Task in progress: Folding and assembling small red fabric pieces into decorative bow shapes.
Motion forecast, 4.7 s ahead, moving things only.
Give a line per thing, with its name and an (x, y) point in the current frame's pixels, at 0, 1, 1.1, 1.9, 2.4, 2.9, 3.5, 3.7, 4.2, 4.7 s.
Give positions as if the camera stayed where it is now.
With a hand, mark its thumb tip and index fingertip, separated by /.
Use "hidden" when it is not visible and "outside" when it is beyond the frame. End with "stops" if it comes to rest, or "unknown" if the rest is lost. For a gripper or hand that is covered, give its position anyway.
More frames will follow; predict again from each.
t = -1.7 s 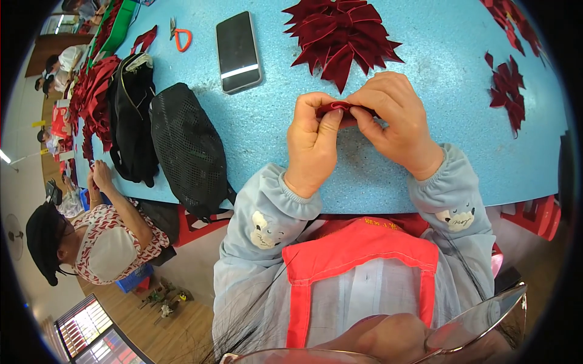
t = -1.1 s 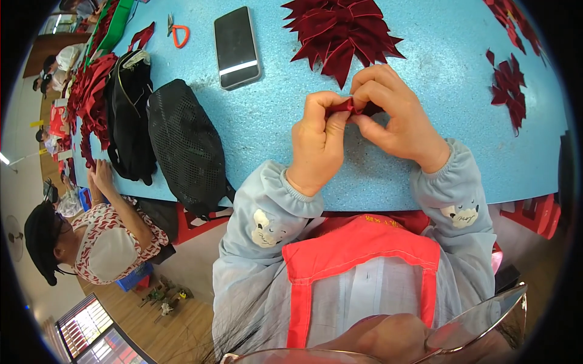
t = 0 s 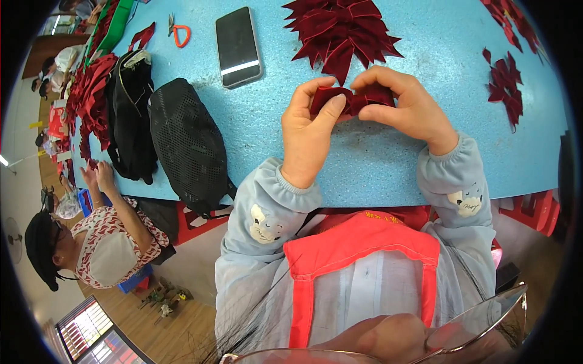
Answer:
dark red velvet bow: (353, 98) (391, 108) (402, 112) (417, 185) (445, 167) (413, 125) (409, 134) (412, 132) (415, 136) (427, 143)
left hand: (344, 98)/(335, 82) (372, 133)/(379, 123) (372, 131)/(382, 122) (403, 188)/(410, 178) (431, 187)/(433, 171) (392, 126)/(391, 108) (399, 125)/(397, 128) (403, 121)/(403, 127) (400, 127)/(402, 135) (416, 138)/(419, 144)
right hand: (370, 104)/(363, 90) (415, 79)/(399, 84) (429, 86)/(414, 88) (463, 174)/(441, 163) (470, 161)/(460, 150) (443, 117)/(436, 105) (433, 129)/(427, 119) (437, 128)/(431, 117) (443, 141)/(441, 118) (449, 140)/(447, 117)

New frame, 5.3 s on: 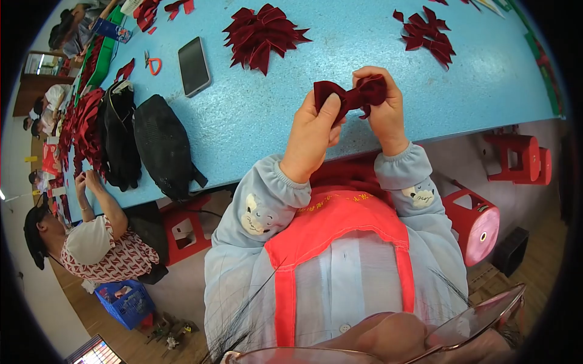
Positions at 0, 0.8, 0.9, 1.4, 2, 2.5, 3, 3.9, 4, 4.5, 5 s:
dark red velvet bow: (353, 98) (361, 99) (360, 100) (352, 112) (345, 110) (338, 117) (338, 117) (337, 127) (336, 126) (334, 131) (328, 123)
left hand: (335, 96)/(341, 100) (327, 98)/(336, 92) (327, 100)/(336, 93) (334, 108)/(345, 99) (332, 112)/(329, 104) (323, 109)/(325, 107) (326, 114)/(328, 110) (323, 113)/(333, 116) (324, 116)/(330, 116) (313, 112)/(325, 119) (311, 112)/(317, 113)
right hand: (362, 86)/(356, 77) (379, 79)/(371, 73) (377, 80)/(368, 75) (366, 97)/(362, 88) (357, 97)/(352, 88) (356, 106)/(352, 98) (355, 103)/(353, 96) (346, 109)/(349, 99) stops

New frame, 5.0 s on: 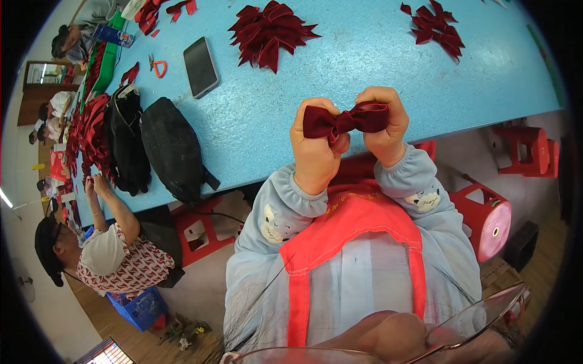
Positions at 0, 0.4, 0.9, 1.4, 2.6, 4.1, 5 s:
dark red velvet bow: (344, 121) (346, 121) (346, 122) (347, 124) (336, 119) (340, 104) (329, 92)
left hand: (327, 110)/(333, 111) (327, 107)/(337, 106) (311, 99)/(337, 123) (306, 97)/(336, 128) (294, 97)/(318, 123) (320, 103)/(325, 104) (305, 90)/(310, 91)
right hand: (363, 107)/(363, 99) (365, 105)/(365, 98) (368, 109)/(365, 103) (367, 112)/(366, 106) (362, 106)/(355, 100) (361, 84)/(352, 83) (338, 93)/(333, 91)

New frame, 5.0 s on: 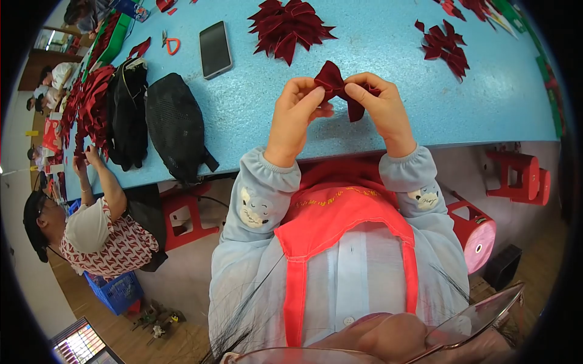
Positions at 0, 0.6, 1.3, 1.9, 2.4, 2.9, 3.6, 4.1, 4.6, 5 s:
dark red velvet bow: (340, 89) (346, 101) (345, 93) (348, 79) (349, 84) (335, 90) (355, 97) (357, 98) (358, 105) (365, 104)
left hand: (318, 83)/(323, 85) (332, 101)/(332, 95) (335, 101)/(334, 96) (343, 101)/(339, 93) (339, 83)/(338, 81) (333, 96)/(328, 90) (347, 102)/(346, 87) (359, 104)/(358, 93) (357, 100)/(349, 97) (366, 105)/(360, 97)
right hand: (349, 91)/(343, 89) (358, 82)/(350, 80) (345, 71)/(335, 67) (361, 74)/(357, 66) (368, 78)/(360, 60) (351, 75)/(345, 60) (367, 89)/(361, 73) (368, 87)/(362, 76) (368, 80)/(366, 77) (371, 79)/(370, 83)

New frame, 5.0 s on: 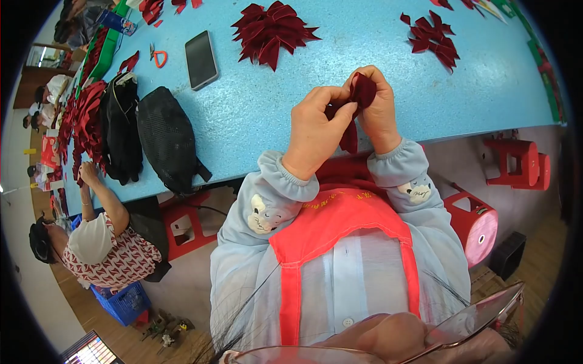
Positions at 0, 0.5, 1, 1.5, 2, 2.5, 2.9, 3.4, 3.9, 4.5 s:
dark red velvet bow: (352, 105) (338, 100) (341, 100) (334, 81) (342, 88) (337, 86) (327, 79) (317, 75) (332, 80) (337, 87)
left hand: (353, 106)/(346, 98) (333, 97)/(331, 96) (343, 96)/(342, 89) (319, 81)/(323, 80) (342, 91)/(335, 78) (334, 89)/(332, 82) (315, 75)/(318, 72) (302, 73)/(304, 70) (317, 82)/(322, 79) (314, 92)/(319, 73)
right hand: (356, 79)/(356, 83) (354, 85)/(348, 74) (355, 80)/(350, 75) (366, 67)/(360, 61) (353, 71)/(346, 68) (341, 70)/(333, 66) (355, 77)/(346, 63) (355, 76)/(347, 55) (356, 71)/(348, 59) (354, 81)/(347, 71)

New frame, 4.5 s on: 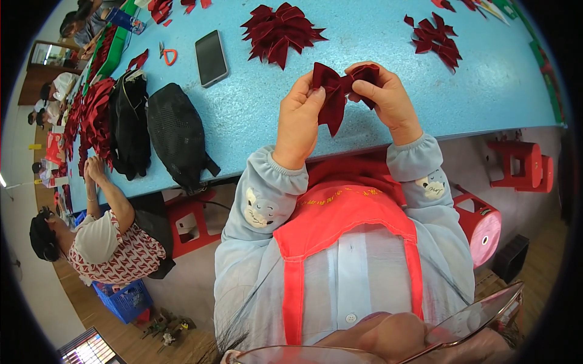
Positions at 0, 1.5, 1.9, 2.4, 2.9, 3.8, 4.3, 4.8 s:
dark red velvet bow: (344, 85) (322, 97) (321, 100) (318, 101) (318, 98) (325, 86) (332, 93) (353, 114)
left hand: (322, 89)/(327, 71) (318, 94)/(314, 84) (314, 98)/(321, 88) (309, 99)/(313, 89) (306, 95)/(312, 85) (309, 86)/(318, 83) (305, 86)/(303, 73) (347, 93)/(348, 95)
right hand: (360, 79)/(353, 70) (326, 106)/(329, 103) (323, 109)/(326, 103) (321, 111)/(322, 105) (320, 105)/(321, 101) (345, 71)/(338, 67) (359, 84)/(351, 65) (367, 87)/(357, 66)

